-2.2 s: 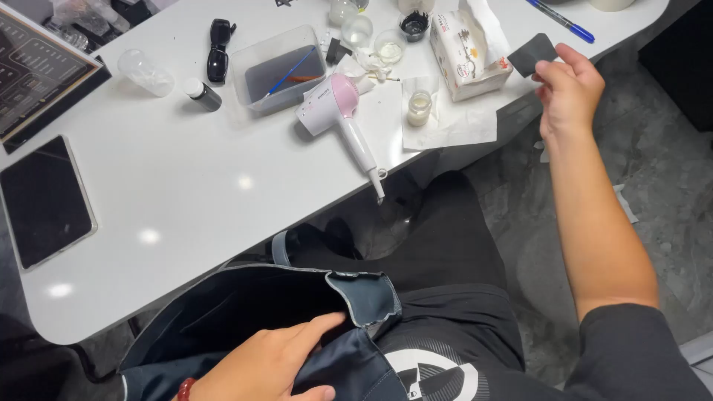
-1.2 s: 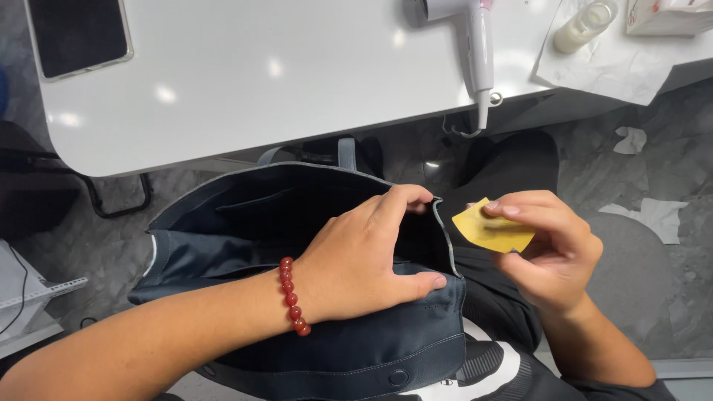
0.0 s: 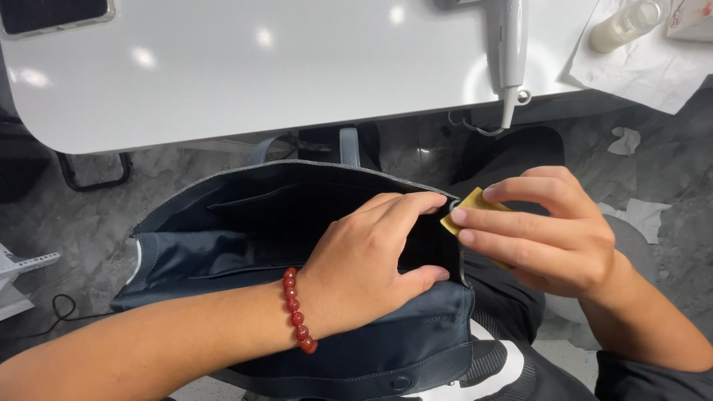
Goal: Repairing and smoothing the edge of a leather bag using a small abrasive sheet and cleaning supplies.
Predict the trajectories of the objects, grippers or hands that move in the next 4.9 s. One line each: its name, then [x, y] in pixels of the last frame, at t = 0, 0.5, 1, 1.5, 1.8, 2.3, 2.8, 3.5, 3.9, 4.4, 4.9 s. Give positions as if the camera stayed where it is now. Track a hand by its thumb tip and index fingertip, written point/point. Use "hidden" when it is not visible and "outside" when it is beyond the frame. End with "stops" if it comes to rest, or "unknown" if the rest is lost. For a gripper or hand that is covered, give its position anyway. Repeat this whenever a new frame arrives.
small yellow-backed sandpaper sheet: [477, 212] [466, 218] [469, 216] [468, 218] [461, 247] [456, 252] [459, 262] [472, 264] [468, 235] [467, 265] [474, 262]
left hand: [445, 276]/[439, 197] [438, 288]/[440, 201] [437, 290]/[439, 199] [435, 290]/[439, 201] [435, 298]/[441, 204] [436, 295]/[443, 201] [435, 297]/[447, 203] [431, 296]/[447, 203] [433, 294]/[445, 201] [433, 297]/[446, 204] [432, 301]/[446, 211]
right hand: [464, 238]/[461, 226] [462, 264]/[454, 244] [468, 250]/[459, 236] [465, 256]/[461, 241] [466, 278]/[456, 269] [456, 288]/[448, 276] [463, 296]/[460, 288] [468, 302]/[457, 286] [470, 280]/[456, 260] [461, 306]/[455, 288] [472, 299]/[460, 285]

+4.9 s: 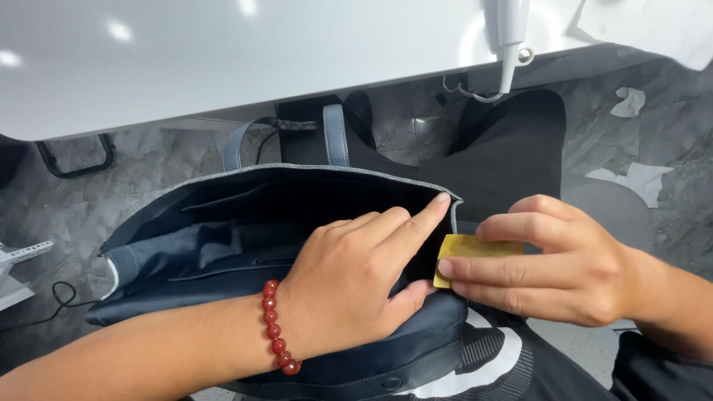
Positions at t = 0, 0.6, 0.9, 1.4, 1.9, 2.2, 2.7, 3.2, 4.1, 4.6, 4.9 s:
small yellow-backed sandpaper sheet: [472, 250] [515, 180] [516, 196] [509, 229] [489, 229] [487, 230] [488, 215] [484, 218] [477, 245] [477, 254] [478, 274]
right hand: [471, 288]/[458, 275] [528, 188]/[536, 171] [519, 203]/[532, 203] [481, 216]/[471, 200] [467, 241]/[449, 233] [457, 241]/[449, 233] [466, 242]/[458, 234] [468, 216]/[455, 213] [464, 265]/[444, 252] [465, 275]/[452, 262] [472, 311]/[456, 286]

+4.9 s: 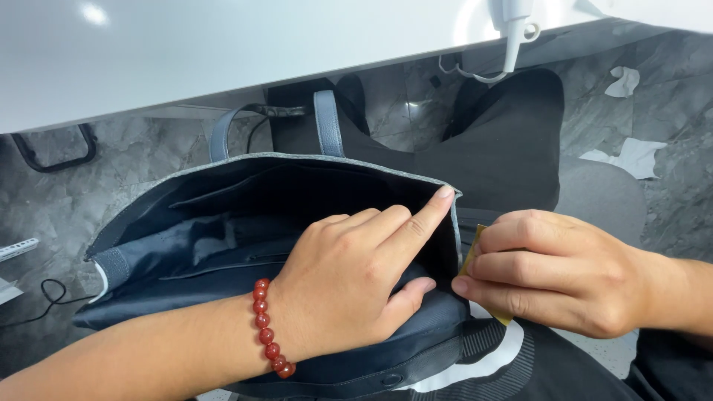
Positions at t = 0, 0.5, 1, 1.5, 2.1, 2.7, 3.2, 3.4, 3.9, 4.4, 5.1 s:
small yellow-backed sandpaper sheet: [479, 265] [476, 252] [474, 239] [461, 264] [451, 255] [485, 234] [481, 235] [483, 217] [486, 202] [485, 204] [487, 220]
right hand: [473, 303]/[456, 278] [467, 275]/[458, 269] [463, 253]/[452, 247] [464, 286]/[456, 272] [462, 272]/[455, 258] [487, 238]/[460, 245] [466, 259]/[450, 269] [461, 253]/[454, 252] [472, 226]/[460, 225] [477, 234]/[459, 226] [468, 239]/[460, 230]

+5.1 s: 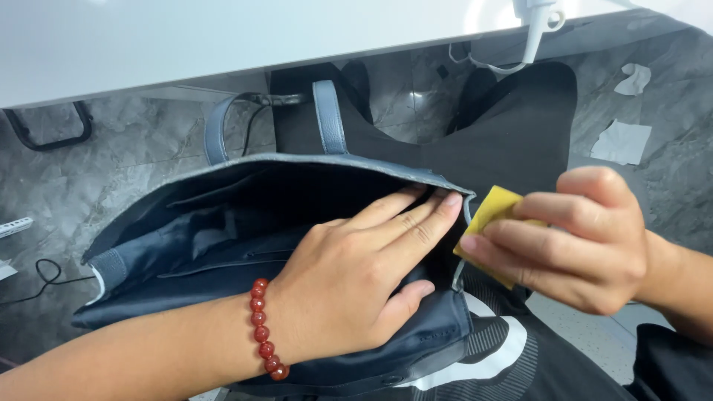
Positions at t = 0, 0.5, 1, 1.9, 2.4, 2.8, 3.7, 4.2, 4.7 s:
small yellow-backed sandpaper sheet: [497, 226] [548, 243] [509, 261] [486, 282] [484, 294] [552, 265] [522, 272] [497, 291] [479, 312]
blue leather tote bag: [281, 270] [281, 273] [282, 274] [280, 271] [283, 274] [281, 275] [279, 267] [274, 258] [266, 260]
left hand: [427, 297]/[459, 199] [429, 302]/[454, 202] [431, 303]/[453, 207] [426, 302]/[459, 207] [426, 304]/[462, 214] [428, 310]/[461, 215] [461, 305]/[467, 264] [452, 274]/[464, 258] [452, 275]/[453, 253]
right hand: [476, 244]/[469, 236] [529, 243]/[539, 239] [493, 261]/[489, 246] [491, 271]/[476, 238] [484, 279]/[474, 249] [529, 253]/[530, 238] [507, 275]/[502, 262] [474, 276]/[466, 249] [481, 308]/[465, 266]

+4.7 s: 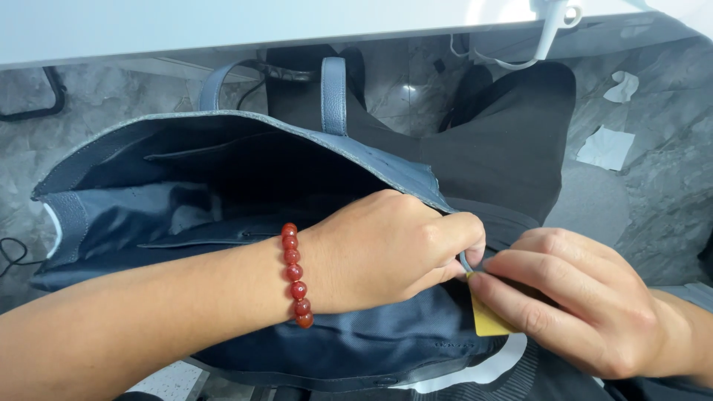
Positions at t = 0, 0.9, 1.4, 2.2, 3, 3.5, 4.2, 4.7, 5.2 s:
small yellow-backed sandpaper sheet: [490, 313] [481, 304] [492, 317] [480, 314] [485, 321] [513, 322] [487, 328] [481, 324] [545, 306]
left hand: [462, 274]/[464, 251] [459, 269]/[460, 251] [458, 283]/[459, 260] [452, 281]/[455, 260] [450, 292]/[445, 274] [454, 293]/[455, 273] [453, 281]/[453, 269] [456, 279]/[457, 270] [458, 278]/[468, 266]
right hand: [491, 310]/[480, 265] [480, 290]/[470, 252] [479, 310]/[474, 273] [471, 293]/[470, 261] [480, 308]/[467, 280] [480, 305]/[483, 281] [480, 305]/[474, 277] [476, 288]/[476, 274] [505, 283]/[515, 262]

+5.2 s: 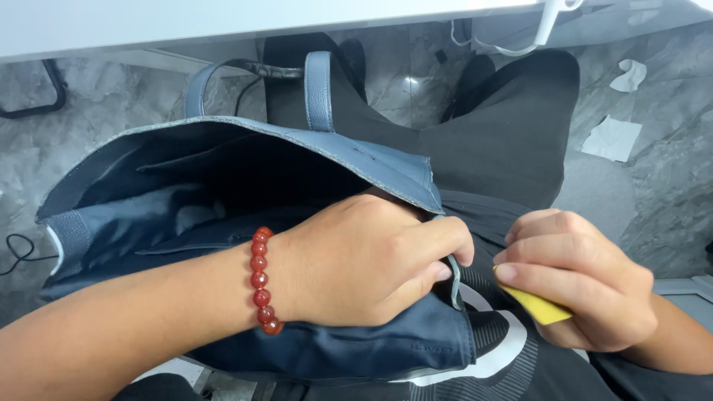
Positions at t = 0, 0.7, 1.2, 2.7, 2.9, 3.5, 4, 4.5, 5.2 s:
small yellow-backed sandpaper sheet: [537, 304] [476, 323] [477, 325] [484, 331] [545, 282] [501, 324] [491, 347] [489, 340] [525, 325]
blue leather tote bag: [264, 243] [258, 244] [258, 245] [261, 246] [261, 245] [256, 246] [249, 249] stops
left hand: [447, 277]/[458, 264] [441, 282]/[438, 266] [438, 285]/[436, 270] [434, 290]/[435, 275] [439, 288]/[435, 276] [440, 284]/[427, 266] [438, 283]/[426, 266] [436, 283]/[426, 270] [437, 285]/[439, 270]
right hand: [497, 280]/[505, 259] [463, 303]/[455, 275] [453, 298]/[458, 276] [462, 321]/[459, 289] [513, 272]/[522, 255] [459, 316]/[463, 277] [470, 344]/[456, 290] [455, 333]/[459, 285] [480, 318]/[491, 276]

